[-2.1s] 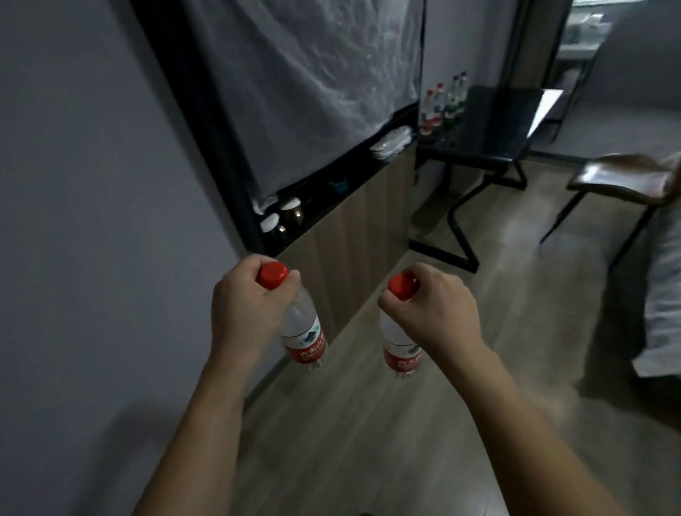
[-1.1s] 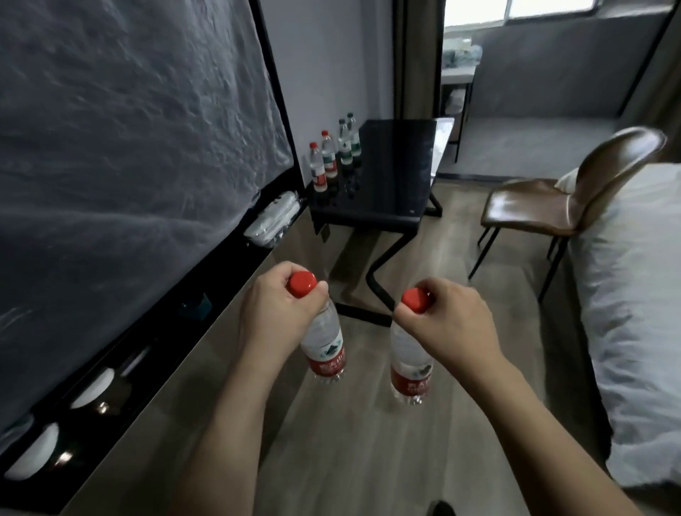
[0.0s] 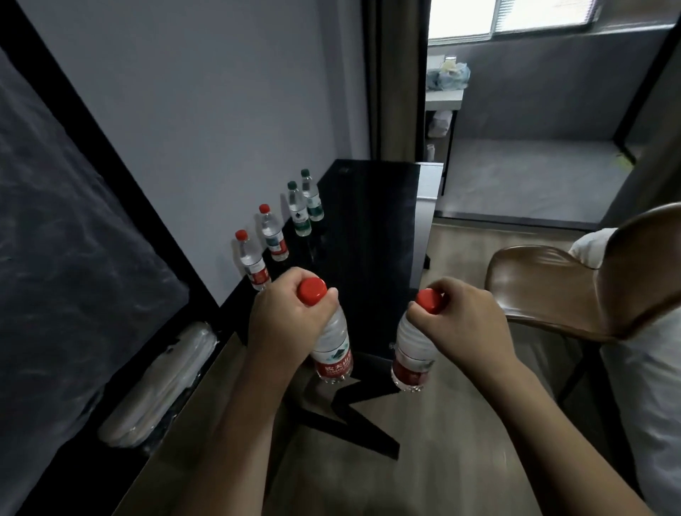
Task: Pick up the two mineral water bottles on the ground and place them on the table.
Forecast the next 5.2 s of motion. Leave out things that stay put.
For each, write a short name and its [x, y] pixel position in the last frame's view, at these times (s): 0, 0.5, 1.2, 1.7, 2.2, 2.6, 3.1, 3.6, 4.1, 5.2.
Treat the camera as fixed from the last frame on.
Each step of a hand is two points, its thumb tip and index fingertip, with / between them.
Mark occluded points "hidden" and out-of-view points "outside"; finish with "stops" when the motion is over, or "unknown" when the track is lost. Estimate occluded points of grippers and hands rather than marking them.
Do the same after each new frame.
red-capped water bottle: [330, 337] [392, 247] [400, 175] [382, 175] [364, 155] [348, 163] [342, 175] stops
red-capped water bottle: [416, 344] [471, 238] [444, 161] [413, 148] [382, 131] [365, 141] [354, 145] [355, 145] [355, 145] hidden
left hand: [334, 290]/[323, 296] [413, 192]/[406, 194] [412, 128]/[407, 130] [390, 128]/[386, 129] [369, 113]/[365, 115] [349, 123]/[347, 124] [344, 139]/[340, 139] [345, 133]/[336, 134] [346, 140]/[336, 138] [330, 201]/[314, 205]
right hand: [413, 305]/[424, 306] [470, 204]/[472, 205] [444, 134]/[447, 136] [410, 122]/[412, 125] [382, 112]/[383, 113] [360, 124]/[361, 125] [352, 130]/[352, 129] [357, 118]/[353, 114] [358, 133]/[348, 126] [338, 182]/[318, 178]

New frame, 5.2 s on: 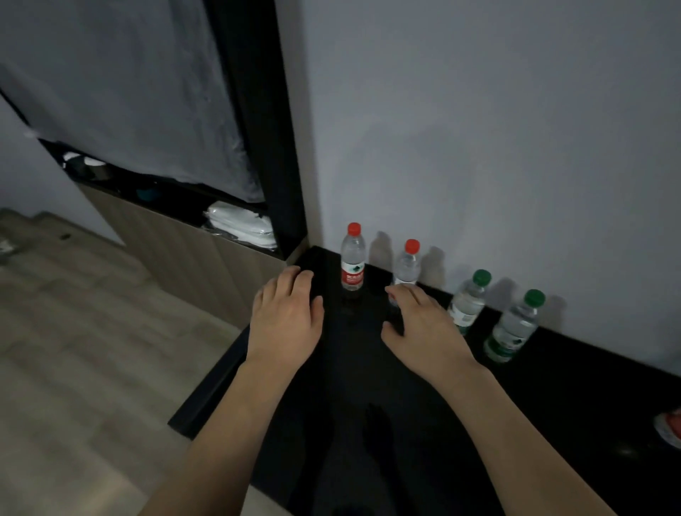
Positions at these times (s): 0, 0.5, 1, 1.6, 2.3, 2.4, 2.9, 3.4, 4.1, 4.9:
left hand: [316, 300]/[305, 276] [182, 317]/[167, 298] outside outside outside outside outside outside outside outside
right hand: [385, 322]/[387, 283] [261, 317]/[260, 277] [35, 328]/[35, 290] outside outside outside outside outside outside outside

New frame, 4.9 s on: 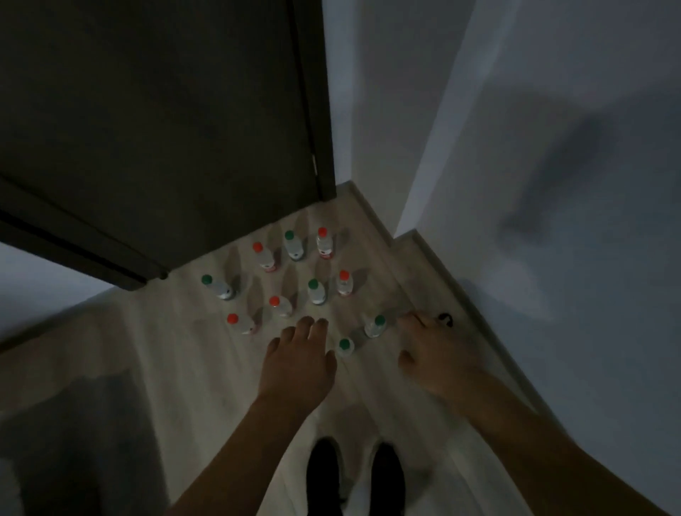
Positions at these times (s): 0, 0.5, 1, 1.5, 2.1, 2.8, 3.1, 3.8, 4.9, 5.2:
green-capped water bottle: [346, 346] [343, 346] [339, 347] [304, 294] [359, 301] outside hidden hidden hidden hidden
green-capped water bottle: [375, 327] [371, 326] [374, 337] [391, 299] [562, 355] outside hidden hidden hidden hidden
left hand: [334, 347]/[323, 315] [349, 343]/[347, 328] [338, 342]/[334, 326] [299, 293]/[275, 286] [409, 199]/[348, 193] unknown
right hand: [401, 349]/[397, 317] [372, 328]/[372, 312] [369, 328]/[375, 311] [393, 277]/[424, 265] [675, 287]/outside unknown

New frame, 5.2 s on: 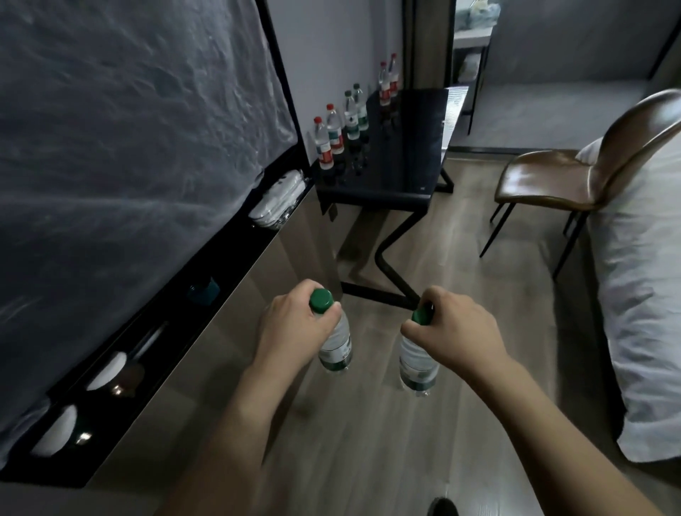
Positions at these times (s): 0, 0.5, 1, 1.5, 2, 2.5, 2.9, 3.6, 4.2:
green-capped water bottle: [333, 334] [410, 198] [427, 112] [462, 69] [458, 57] [445, 32] [438, 44] [422, 49] [417, 56]
green-capped water bottle: [419, 354] [460, 219] [464, 127] [493, 78] [483, 68] [467, 43] [458, 49] [429, 46] [425, 48]
left hand: [338, 303]/[322, 300] [405, 186]/[396, 187] [423, 114]/[417, 115] [451, 74]/[446, 75] [451, 61]/[446, 62] [440, 38]/[435, 39] [433, 49]/[429, 50] [416, 55]/[411, 57] [413, 62]/[408, 63]
right hand: [406, 322]/[423, 315] [451, 199]/[464, 198] [461, 118]/[472, 117] [483, 76]/[491, 75] [475, 64]/[481, 64] [463, 39]/[468, 39] [452, 48]/[457, 47] [423, 53]/[424, 54] [419, 54]/[420, 54]

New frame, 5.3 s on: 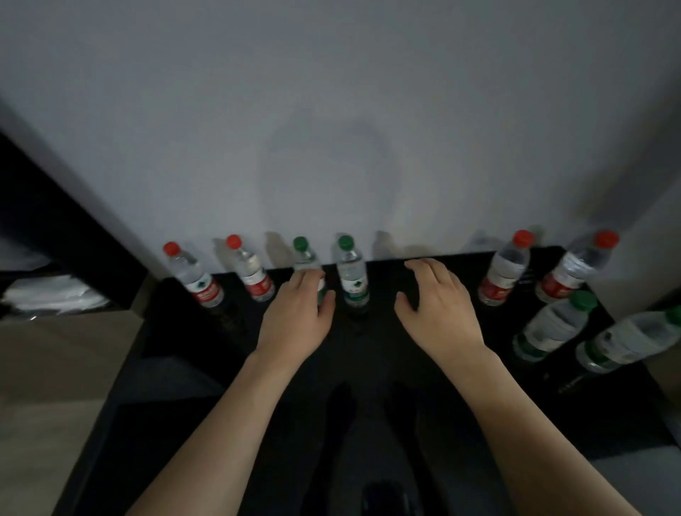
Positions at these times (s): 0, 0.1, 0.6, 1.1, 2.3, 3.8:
left hand: [331, 294]/[321, 275] [288, 303]/[278, 285] [5, 438]/outside outside outside outside
right hand: [398, 295]/[409, 262] [358, 304]/[366, 269] [103, 391]/[99, 351] outside outside outside

